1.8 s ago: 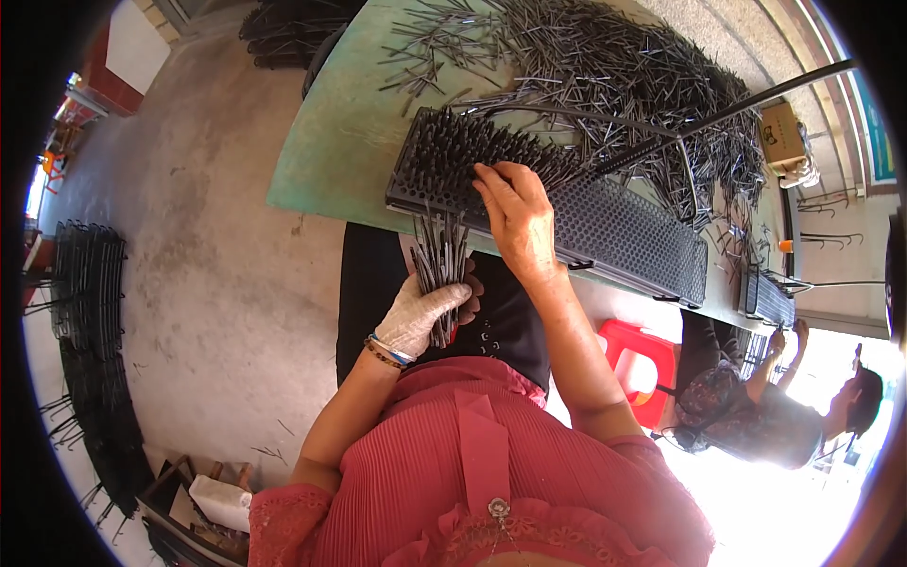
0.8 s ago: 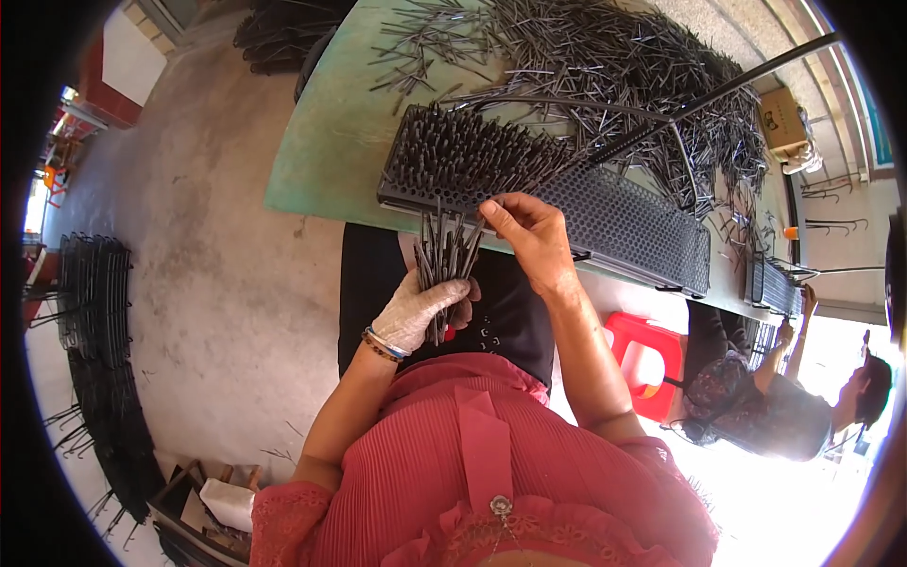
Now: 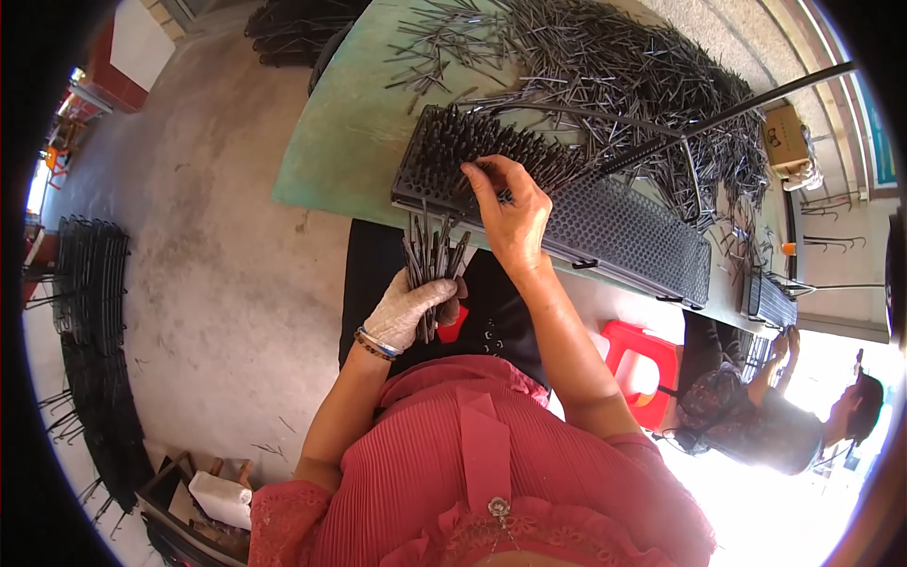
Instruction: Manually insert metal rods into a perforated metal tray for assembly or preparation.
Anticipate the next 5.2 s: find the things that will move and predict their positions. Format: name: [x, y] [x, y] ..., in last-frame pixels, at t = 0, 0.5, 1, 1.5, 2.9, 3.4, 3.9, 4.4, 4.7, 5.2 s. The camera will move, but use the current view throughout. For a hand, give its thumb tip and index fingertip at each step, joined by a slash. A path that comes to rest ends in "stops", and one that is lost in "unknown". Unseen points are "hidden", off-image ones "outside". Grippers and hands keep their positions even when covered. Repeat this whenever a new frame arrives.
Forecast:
bundle of thin dark metal rods: [431, 266] [437, 272] [448, 275] [477, 270] [466, 278] [498, 292] [476, 280] [466, 268] [463, 268] [458, 266]
thin dark metal rod: hidden hidden hidden [532, 198] [497, 173] hidden hidden hidden hidden hidden
left hand: [451, 284]/[455, 284] [457, 292]/[460, 289] [471, 303]/[470, 303] [491, 295]/[489, 286] [480, 311]/[486, 285] [504, 331]/[504, 311] [494, 308]/[499, 289] [482, 289]/[490, 279] [481, 290]/[487, 277] [481, 288]/[482, 278]
right hand: [469, 170]/[486, 162] [463, 181]/[472, 166] [464, 199]/[465, 190] [544, 176]/[536, 174] [498, 180]/[506, 163] [510, 247]/[494, 259] [544, 185]/[545, 165] [524, 178]/[524, 162] [529, 179]/[532, 165] [507, 193]/[513, 172]

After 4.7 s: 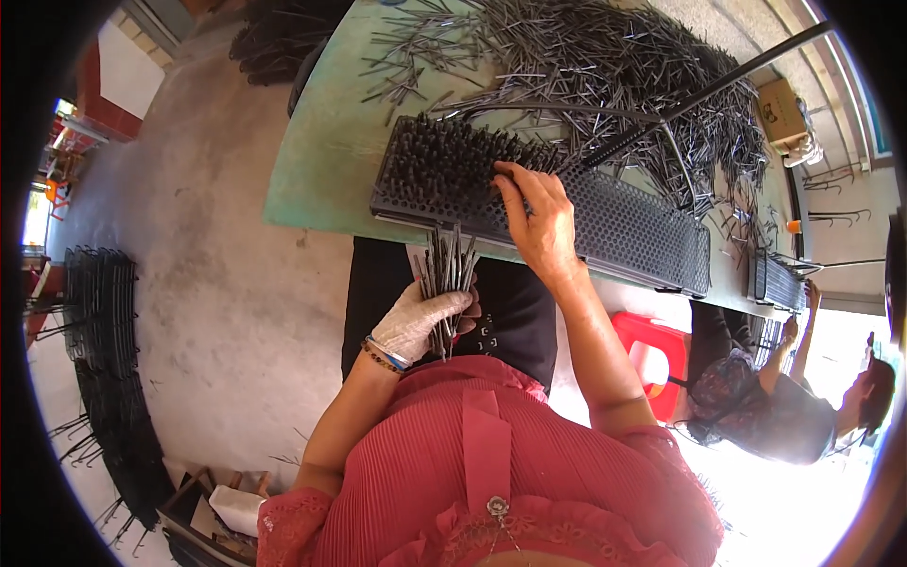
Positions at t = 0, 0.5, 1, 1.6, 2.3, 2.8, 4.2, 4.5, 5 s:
bundle of thin dark metal rods: [446, 276] [441, 275] [319, 186] [389, 262] [430, 283] [430, 285] [447, 297] stops
left hand: [466, 297]/[472, 283] [464, 295]/[466, 284] [342, 182]/[327, 164] [416, 269]/[419, 261] [454, 292]/[454, 286] [451, 304]/[451, 288] [466, 320]/[465, 309] [469, 322]/[471, 305] [471, 320]/[465, 313]
right hand: [502, 182]/[503, 168] [483, 198]/[487, 176] [502, 215]/[503, 200] [426, 241]/[432, 225] [488, 187]/[498, 173] [463, 191]/[473, 177] [458, 199]/[460, 183] [445, 198]/[442, 182] [455, 192]/[448, 171]

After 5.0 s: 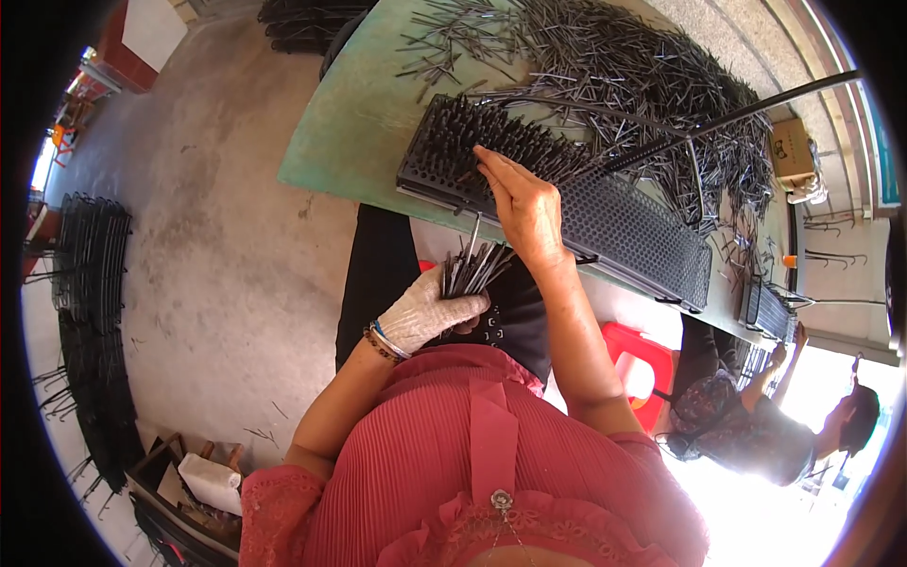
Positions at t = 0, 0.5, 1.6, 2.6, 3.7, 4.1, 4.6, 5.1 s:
bundle of thin dark metal rods: [466, 278] [481, 277] [502, 249] [477, 261] [468, 262] [469, 260] [477, 260] [478, 261]
thin dark metal rod: hidden [487, 248] [579, 173] hidden hidden hidden hidden hidden
thin dark metal rod: hidden hidden hidden hidden hidden hidden [504, 252] [538, 179]
left hand: [485, 301]/[478, 295] [495, 309]/[490, 298] [517, 266]/[519, 260] [492, 277]/[497, 271] [486, 277]/[493, 275] [486, 271]/[492, 267] [496, 271]/[502, 265] [499, 273]/[502, 265]
right hand: [486, 173]/[483, 151] [495, 225]/[493, 212] [605, 170]/[609, 163] [556, 173]/[566, 165] [523, 178]/[533, 170] [522, 196]/[531, 185] [510, 230]/[509, 229] [549, 178]/[555, 161]

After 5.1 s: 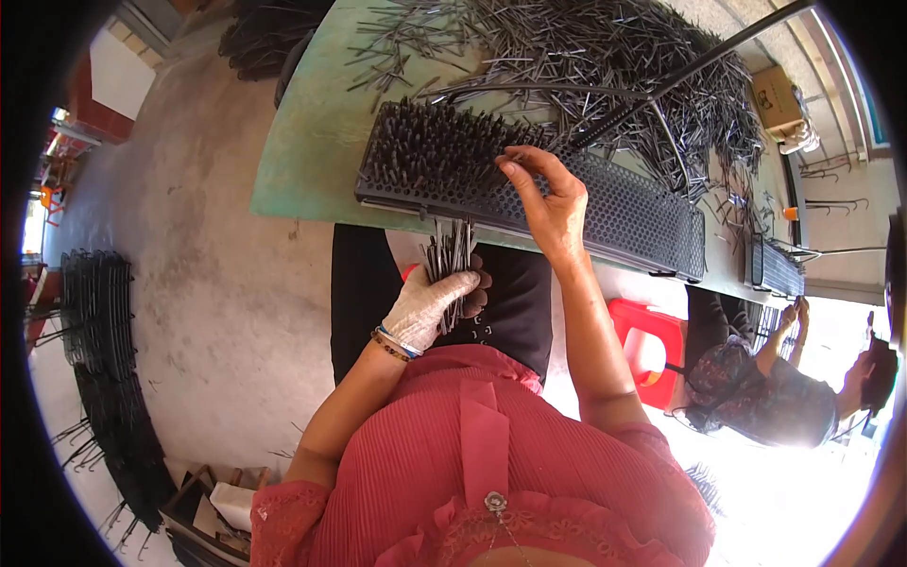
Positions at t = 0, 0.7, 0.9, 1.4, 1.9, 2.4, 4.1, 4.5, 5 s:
bundle of thin dark metal rods: [449, 264] [448, 264] [447, 266] [448, 268] [450, 266] [443, 264] [431, 266] stops
thin dark metal rod: hidden hidden hidden hidden hidden [464, 248] [462, 184] [461, 182] hidden
left hand: [471, 273]/[475, 263] [466, 276]/[470, 264] [467, 278]/[470, 266] [471, 281]/[474, 272] [468, 274]/[474, 264] [463, 274]/[471, 260] [451, 273]/[458, 264] stops
right hand: [505, 168]/[510, 149] [494, 181]/[498, 165] [487, 185]/[490, 164] [487, 184]/[489, 162] [479, 184]/[478, 163] [468, 235]/[473, 230] [485, 182]/[480, 169] [483, 181]/[477, 169] [476, 186]/[472, 173]

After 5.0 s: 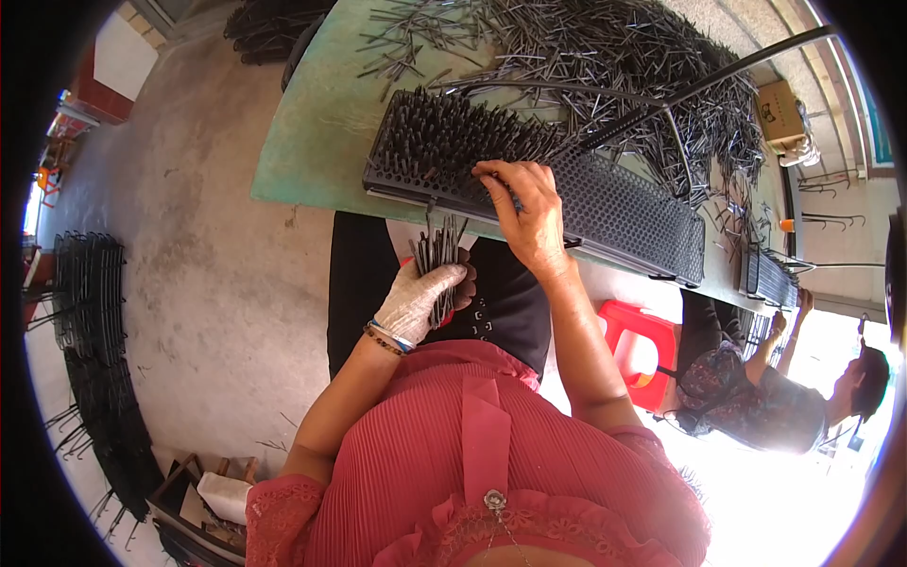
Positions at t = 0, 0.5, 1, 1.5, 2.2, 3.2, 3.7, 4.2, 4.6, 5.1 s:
bundle of thin dark metal rods: [438, 259] [446, 262] [451, 257] [442, 253] [446, 260] [462, 251] [497, 242] [506, 241] [510, 242] [517, 235]
thin dark metal rod: hidden hidden hidden hidden hidden [482, 237] [588, 156] [587, 127] [578, 141] hidden
left hand: [457, 269]/[464, 259] [466, 273]/[473, 262] [468, 263]/[476, 256] [461, 262]/[465, 263] [464, 268]/[472, 267] [482, 260]/[491, 258] [516, 254]/[520, 257] [524, 257]/[526, 255] [527, 257]/[527, 255] [538, 250]/[540, 244]
right hand: [487, 181]/[484, 167] [485, 187]/[485, 169] [501, 177]/[512, 141] [488, 184]/[489, 159] [482, 178]/[484, 159] [492, 227]/[495, 219] [597, 157]/[608, 142] [590, 142]/[600, 131] [584, 150]/[588, 142] [585, 186]/[586, 176]

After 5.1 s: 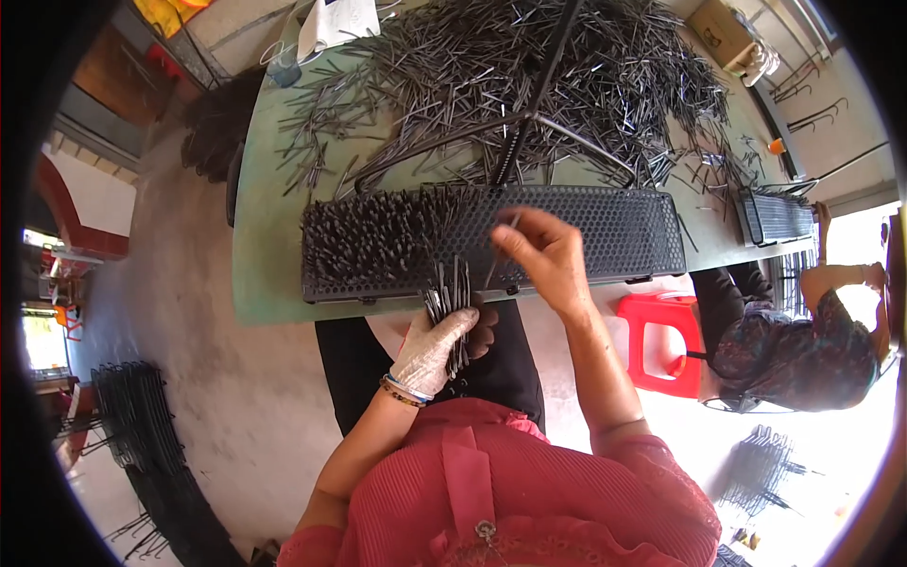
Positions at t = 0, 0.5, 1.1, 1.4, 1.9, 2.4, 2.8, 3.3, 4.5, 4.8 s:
bundle of thin dark metal rods: [449, 303] [456, 302] [456, 299] [455, 290] [462, 298] [460, 301] [464, 302] [465, 294] [465, 301] [466, 302]
thin dark metal rod: [500, 251] [494, 162] [455, 181] hidden hidden hidden hidden hidden hidden hidden
thin dark metal rod: hidden hidden hidden [473, 269] [501, 176] [476, 179] hidden hidden hidden hidden
thin dark metal rod: hidden hidden hidden hidden hidden hidden hidden [483, 273] [512, 178] [514, 176]
left hand: [472, 313]/[478, 302] [474, 311]/[479, 308] [473, 311]/[479, 306] [475, 302]/[482, 294] [483, 309]/[489, 303] [480, 312]/[487, 304] [486, 316]/[492, 308] [487, 307]/[497, 292] [486, 306]/[491, 307] [483, 306]/[489, 307]
right hand: [497, 233]/[501, 218] [496, 183]/[502, 155] [476, 193]/[473, 171] [477, 262]/[479, 260] [510, 180]/[513, 162] [489, 188]/[490, 169] [487, 191]/[483, 176] [484, 259]/[479, 255] [524, 172]/[524, 158] [526, 167]/[528, 154]

